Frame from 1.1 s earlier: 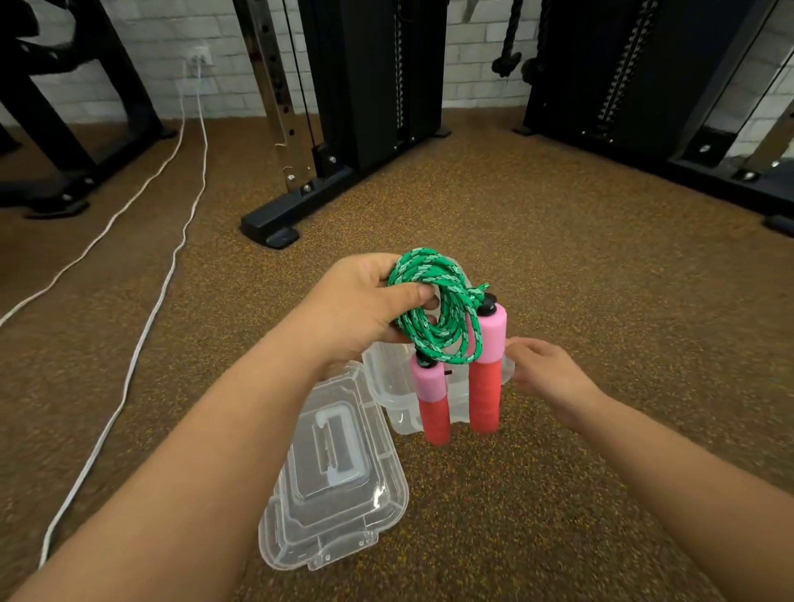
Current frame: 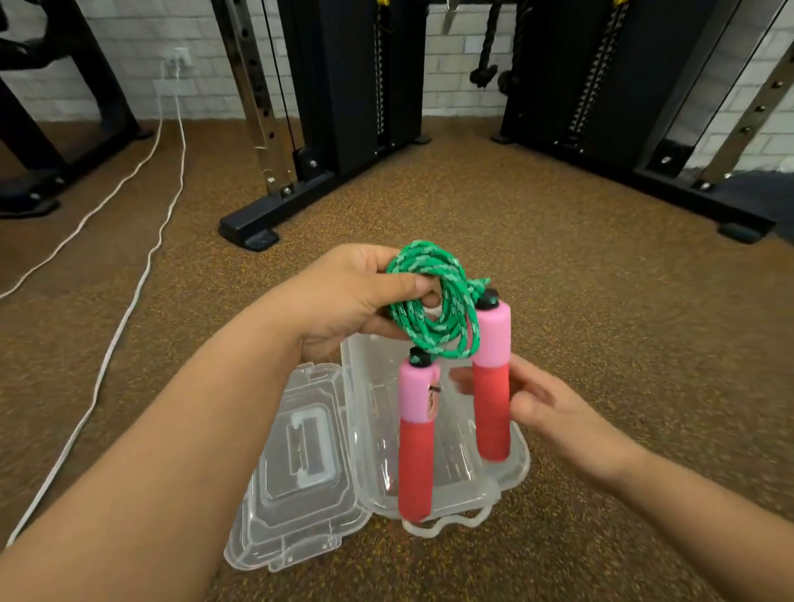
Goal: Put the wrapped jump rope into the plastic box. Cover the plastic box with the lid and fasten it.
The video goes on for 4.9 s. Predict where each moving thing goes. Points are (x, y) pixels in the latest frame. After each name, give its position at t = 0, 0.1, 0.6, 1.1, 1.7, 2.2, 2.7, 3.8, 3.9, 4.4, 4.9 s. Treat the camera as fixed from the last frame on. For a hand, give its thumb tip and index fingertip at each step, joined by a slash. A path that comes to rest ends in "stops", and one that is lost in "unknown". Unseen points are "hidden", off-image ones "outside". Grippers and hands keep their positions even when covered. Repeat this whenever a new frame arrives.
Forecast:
green jump rope with pink and red handles: (449, 366) (447, 333) (430, 387) (418, 416) (413, 424) (415, 419) (409, 415) stops
clear plastic lid with white handle: (298, 462) (298, 462) (298, 462) (298, 462) (298, 462) (298, 462) (298, 462) (298, 462) (298, 462) (208, 461) (159, 415)
left hand: (431, 288)/(444, 287) (424, 267)/(437, 266) (417, 334)/(416, 338) (398, 371)/(393, 371) (392, 375)/(387, 376) (388, 382)/(386, 368) (293, 373)/(290, 333) (251, 480)/(248, 422) (256, 502)/(252, 432) (218, 545)/(238, 449) (163, 399)/(174, 396)
right hand: (491, 409)/(460, 353) (438, 429)/(433, 351) (422, 428)/(419, 412) (419, 449)/(441, 422) (426, 450)/(410, 400) (418, 444)/(410, 401) (393, 403)/(381, 357) (341, 548)/(308, 501) (335, 535)/(308, 499) (276, 512)/(254, 470) (284, 398)/(262, 386)

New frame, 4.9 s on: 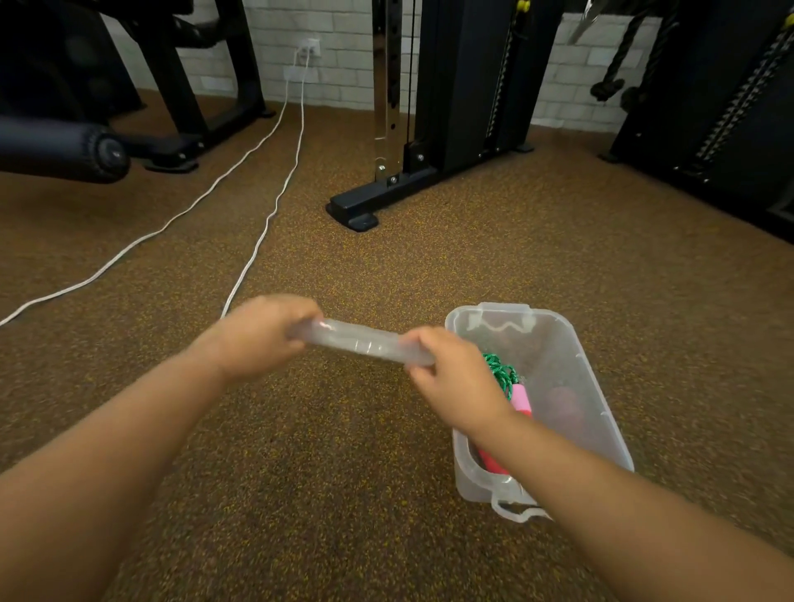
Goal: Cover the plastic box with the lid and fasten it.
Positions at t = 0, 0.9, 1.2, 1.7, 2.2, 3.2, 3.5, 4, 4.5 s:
clear plastic box: (536, 403) (536, 403) (536, 403) (536, 403) (536, 403) (536, 403) (536, 403) (529, 412) (524, 422)
clear plastic lid with white handle: (363, 340) (482, 304) (527, 360) (529, 394) (528, 395) (534, 396) (531, 394) (524, 393) (521, 407)
left hand: (312, 337)/(322, 337) (429, 282)/(430, 269) (473, 353)/(483, 342) (482, 387)/(479, 386) (476, 374)/(470, 366) (555, 511)/(559, 417) (547, 496)/(551, 419) (489, 367)/(478, 325) (484, 354)/(462, 314)
right hand: (413, 360)/(395, 345) (557, 316)/(546, 299) (602, 360)/(580, 352) (596, 394)/(578, 398) (594, 395)/(583, 404) (579, 543)/(568, 412) (579, 517)/(562, 421) (576, 387)/(583, 349) (561, 362)/(581, 341)

